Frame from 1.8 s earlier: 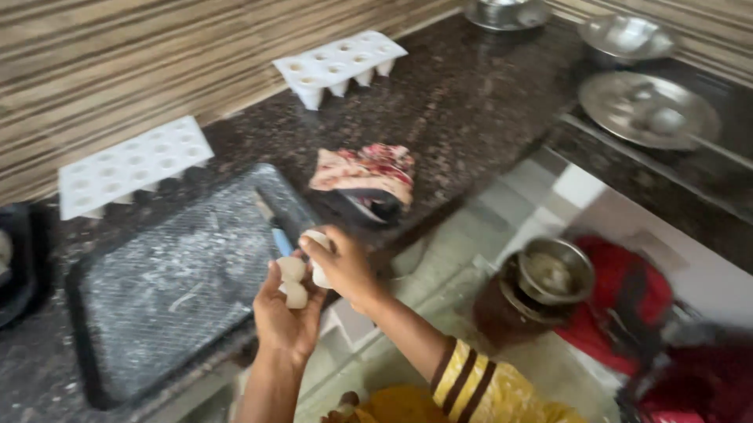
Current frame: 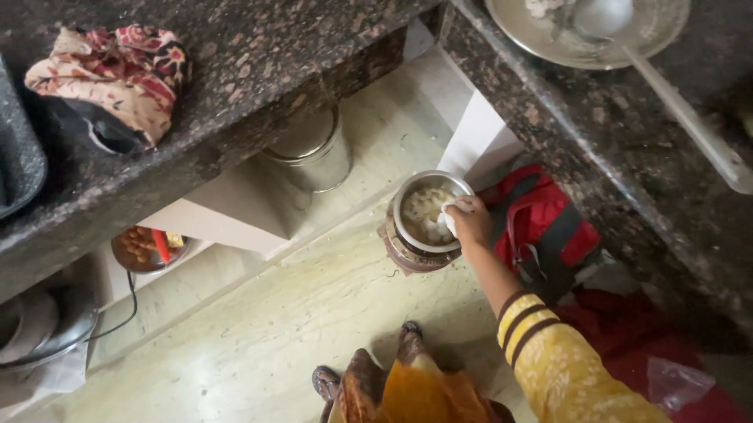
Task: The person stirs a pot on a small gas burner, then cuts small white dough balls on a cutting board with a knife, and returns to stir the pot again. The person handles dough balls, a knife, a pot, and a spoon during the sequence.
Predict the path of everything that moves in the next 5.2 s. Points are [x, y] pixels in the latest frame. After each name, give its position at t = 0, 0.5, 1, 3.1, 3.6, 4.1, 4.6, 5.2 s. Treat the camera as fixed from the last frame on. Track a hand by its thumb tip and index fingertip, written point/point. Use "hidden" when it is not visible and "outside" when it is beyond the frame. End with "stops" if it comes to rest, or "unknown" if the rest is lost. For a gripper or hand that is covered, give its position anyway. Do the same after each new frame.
right hand: [445, 207]/[458, 199] [530, 178]/[531, 188] [559, 250]/[545, 230] [442, 238]/[448, 232] [438, 232]/[449, 225] [436, 229]/[443, 223] [439, 238]/[449, 238] [440, 242]/[447, 244]

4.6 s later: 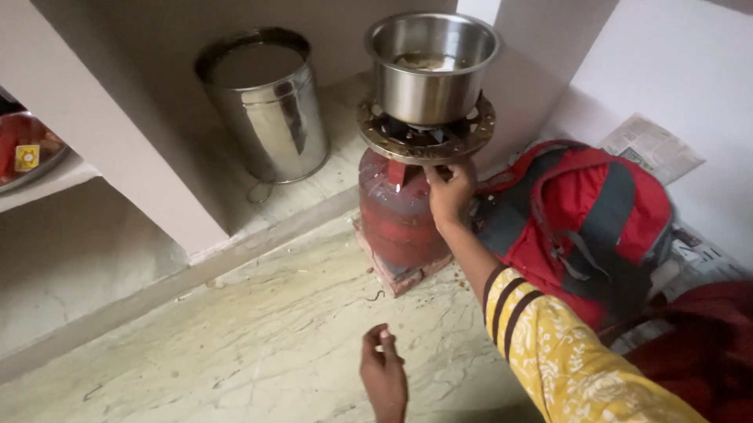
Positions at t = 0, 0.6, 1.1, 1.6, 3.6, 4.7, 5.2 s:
left hand: [387, 332]/[388, 328] [374, 330]/[374, 323] stops

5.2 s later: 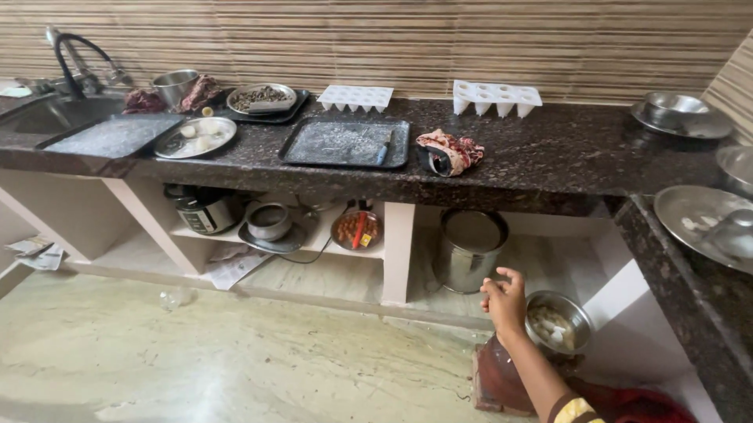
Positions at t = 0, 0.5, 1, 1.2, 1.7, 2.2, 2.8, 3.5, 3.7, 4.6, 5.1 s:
long steel ladle: outside outside outside outside outside [644, 332] [575, 370] [570, 360] [577, 362] [560, 355] [580, 365]
right hand: [487, 280]/[499, 272] [553, 277]/[567, 268] [744, 298]/outside outside outside [644, 330]/[648, 334] [600, 376]/[599, 370] [602, 358]/[589, 352] [608, 360]/[597, 356] [590, 361]/[581, 356] [611, 365]/[601, 365]

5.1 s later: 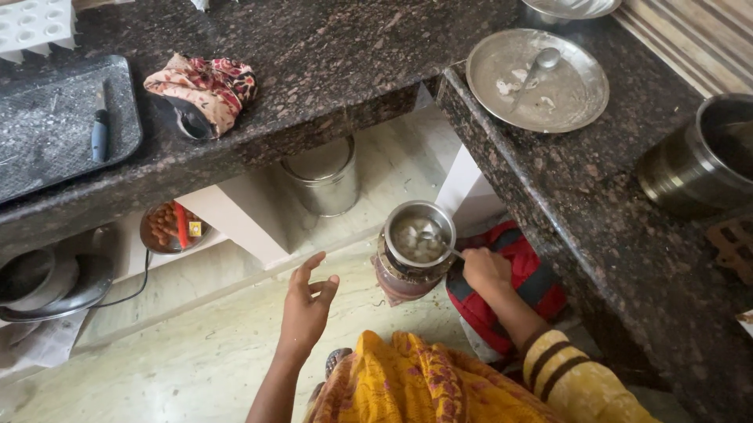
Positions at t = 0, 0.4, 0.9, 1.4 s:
long steel ladle: [453, 250] [435, 252] [449, 242] [431, 252]
right hand: [473, 259]/[466, 259] [453, 262]/[447, 260] [469, 245]/[463, 246] [449, 258]/[441, 260]

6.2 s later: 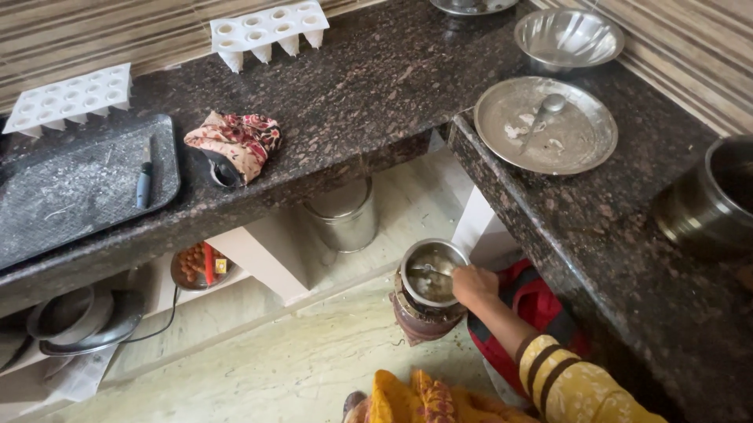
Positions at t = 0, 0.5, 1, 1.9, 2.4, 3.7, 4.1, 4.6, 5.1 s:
long steel ladle: [445, 274] [461, 278] [454, 269] [470, 292] [478, 290] [489, 299] [479, 290] [495, 300] [481, 289]
right hand: [462, 279]/[458, 281] [479, 280]/[478, 284] [470, 276]/[465, 277] [489, 300]/[489, 299] [496, 296]/[496, 298] [506, 311]/[500, 304] [497, 301]/[489, 297] [513, 309]/[510, 308] [495, 298]/[491, 299]

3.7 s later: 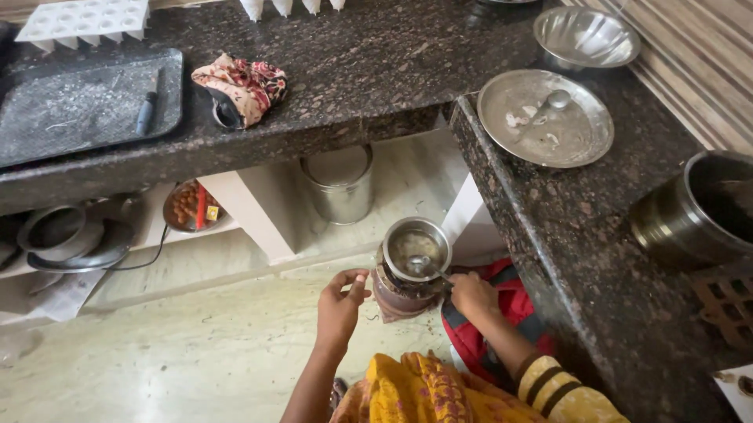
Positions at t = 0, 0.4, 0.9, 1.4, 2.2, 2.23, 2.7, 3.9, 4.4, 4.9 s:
left hand: [363, 278]/[368, 274] [370, 285]/[374, 281] [377, 286]/[381, 283] [376, 285]/[380, 282] [377, 269]/[382, 267] [377, 269]/[382, 266] [373, 265]/[378, 263] [367, 266]/[373, 264] stops
right hand: [455, 288]/[452, 281] [449, 277]/[444, 274] [463, 288]/[461, 288] [448, 274]/[445, 276] [453, 287]/[448, 282] [452, 287]/[447, 282] [454, 283]/[451, 280] [452, 274]/[450, 273] [453, 284]/[449, 284] [448, 272]/[446, 272]

